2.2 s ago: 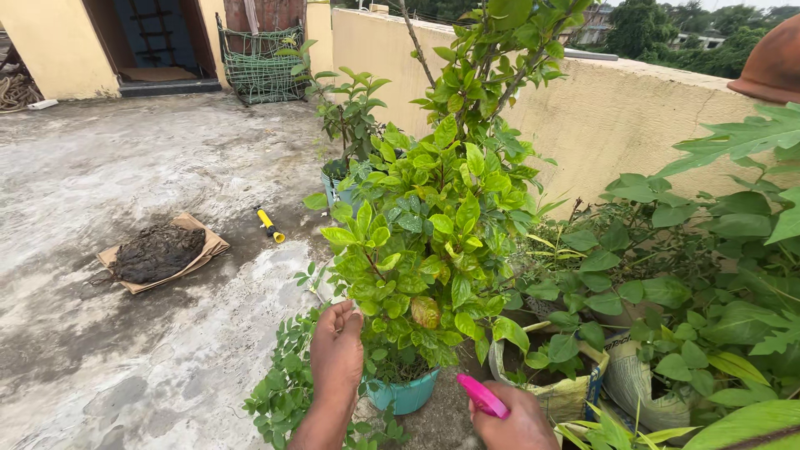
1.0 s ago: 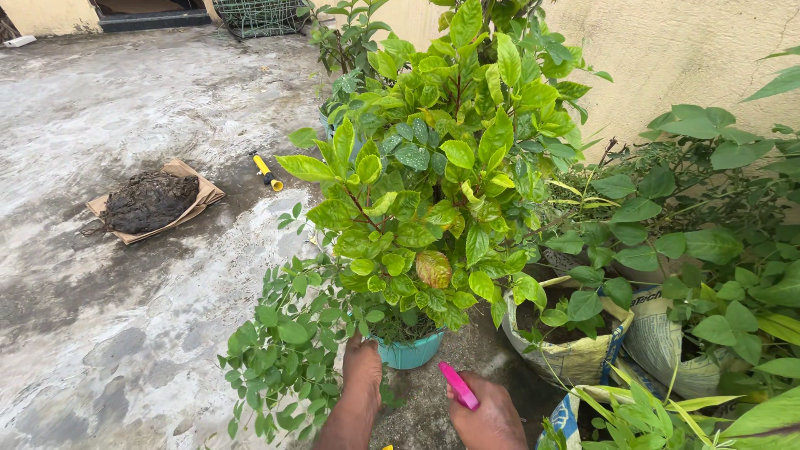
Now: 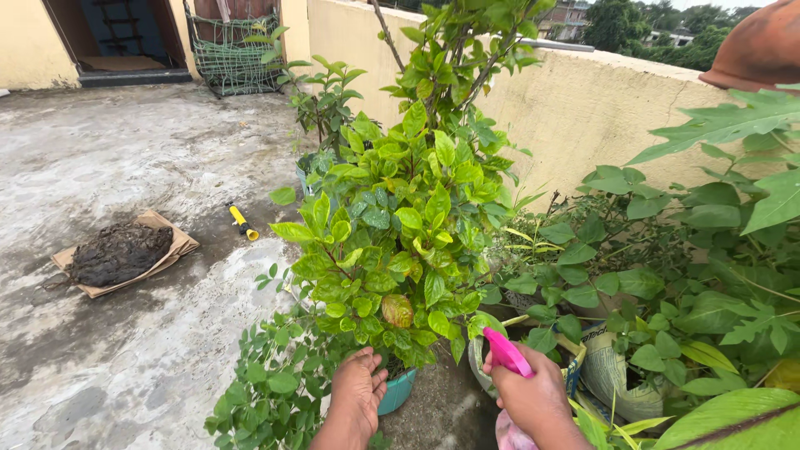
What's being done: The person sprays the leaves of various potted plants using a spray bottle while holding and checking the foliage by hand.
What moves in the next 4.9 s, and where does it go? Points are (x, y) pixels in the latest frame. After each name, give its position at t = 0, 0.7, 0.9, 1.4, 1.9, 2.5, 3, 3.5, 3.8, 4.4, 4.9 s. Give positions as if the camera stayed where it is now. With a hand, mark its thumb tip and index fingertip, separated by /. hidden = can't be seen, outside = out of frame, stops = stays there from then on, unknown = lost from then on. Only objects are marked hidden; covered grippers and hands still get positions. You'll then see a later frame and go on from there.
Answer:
pink spray bottle: (509, 356) (559, 185) (587, 182) (525, 212) (644, 340) outside outside outside outside outside outside
left hand: (368, 356)/(371, 350) (375, 173)/(343, 170) (370, 172)/(340, 169) (371, 182)/(338, 173) (422, 296)/(392, 268) (529, 414)/(506, 396) (538, 418)/(514, 400) (531, 412)/(508, 399) (525, 421)/(503, 408) outside/(539, 430) (581, 418)/(580, 411)
right hand: (495, 368)/(490, 364) (540, 204)/(535, 201) (564, 152)/(557, 148) (517, 232)/(510, 231) (620, 355)/(608, 342) outside outside outside outside outside outside

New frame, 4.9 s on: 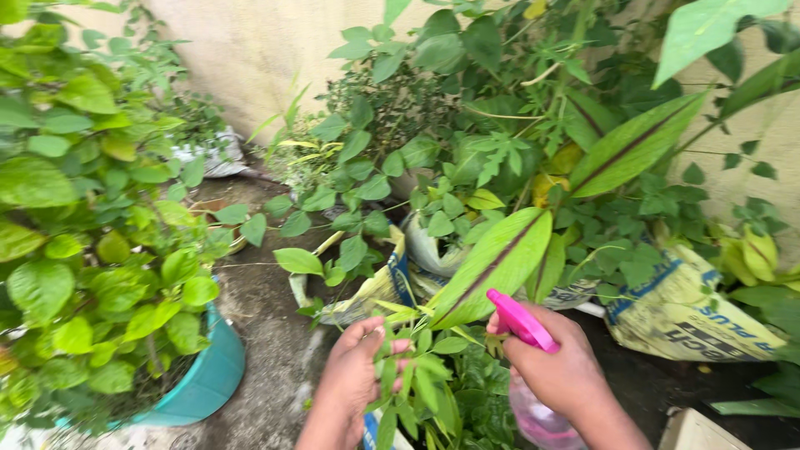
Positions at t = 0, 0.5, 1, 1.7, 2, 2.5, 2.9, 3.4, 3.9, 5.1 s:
pink spray bottle: (528, 337) (486, 376) (510, 352) (547, 323) (546, 322) (541, 324) stops
left hand: (377, 331)/(384, 320) (366, 323)/(378, 313) (369, 323)/(368, 317) (373, 334)/(335, 307) (367, 324)/(337, 304) (380, 327)/(347, 300) (383, 329)/(351, 297) stops
right hand: (504, 342)/(495, 327) (480, 396)/(471, 385) (496, 363)/(482, 346) (529, 331)/(521, 313) (527, 332)/(518, 310) (521, 332)/(514, 316) (513, 331)/(510, 319) (511, 332)/(508, 318) (512, 334)/(505, 318) (518, 333)/(511, 316)

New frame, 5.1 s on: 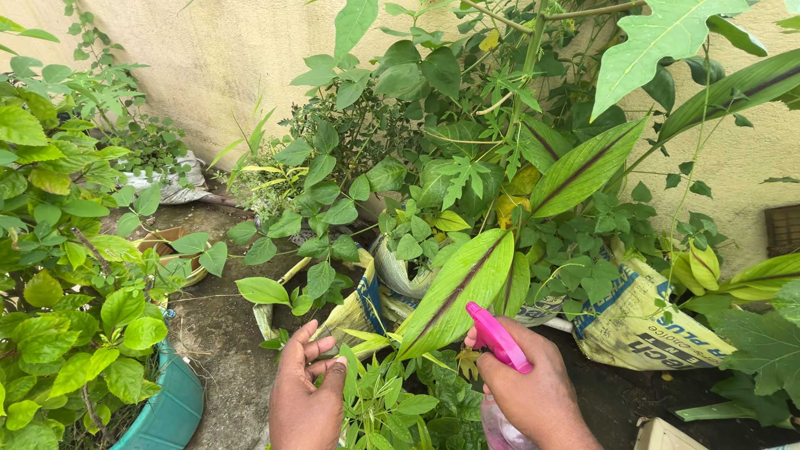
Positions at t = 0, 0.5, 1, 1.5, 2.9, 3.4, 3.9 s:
pink spray bottle: (499, 345) (497, 343) (496, 344) (599, 337) (473, 375) (441, 408) (456, 379)
left hand: (344, 361)/(312, 322) (344, 364)/(311, 324) (341, 364)/(308, 325) (339, 366)/(303, 333) (332, 355)/(362, 361) (310, 355)/(348, 353) (334, 358)/(337, 369)
right hand: (479, 354)/(472, 336) (478, 353)/(472, 335) (478, 353)/(470, 333) (578, 321)/(572, 301) (463, 402)/(445, 378) (441, 432)/(421, 413) (444, 401)/(429, 374)

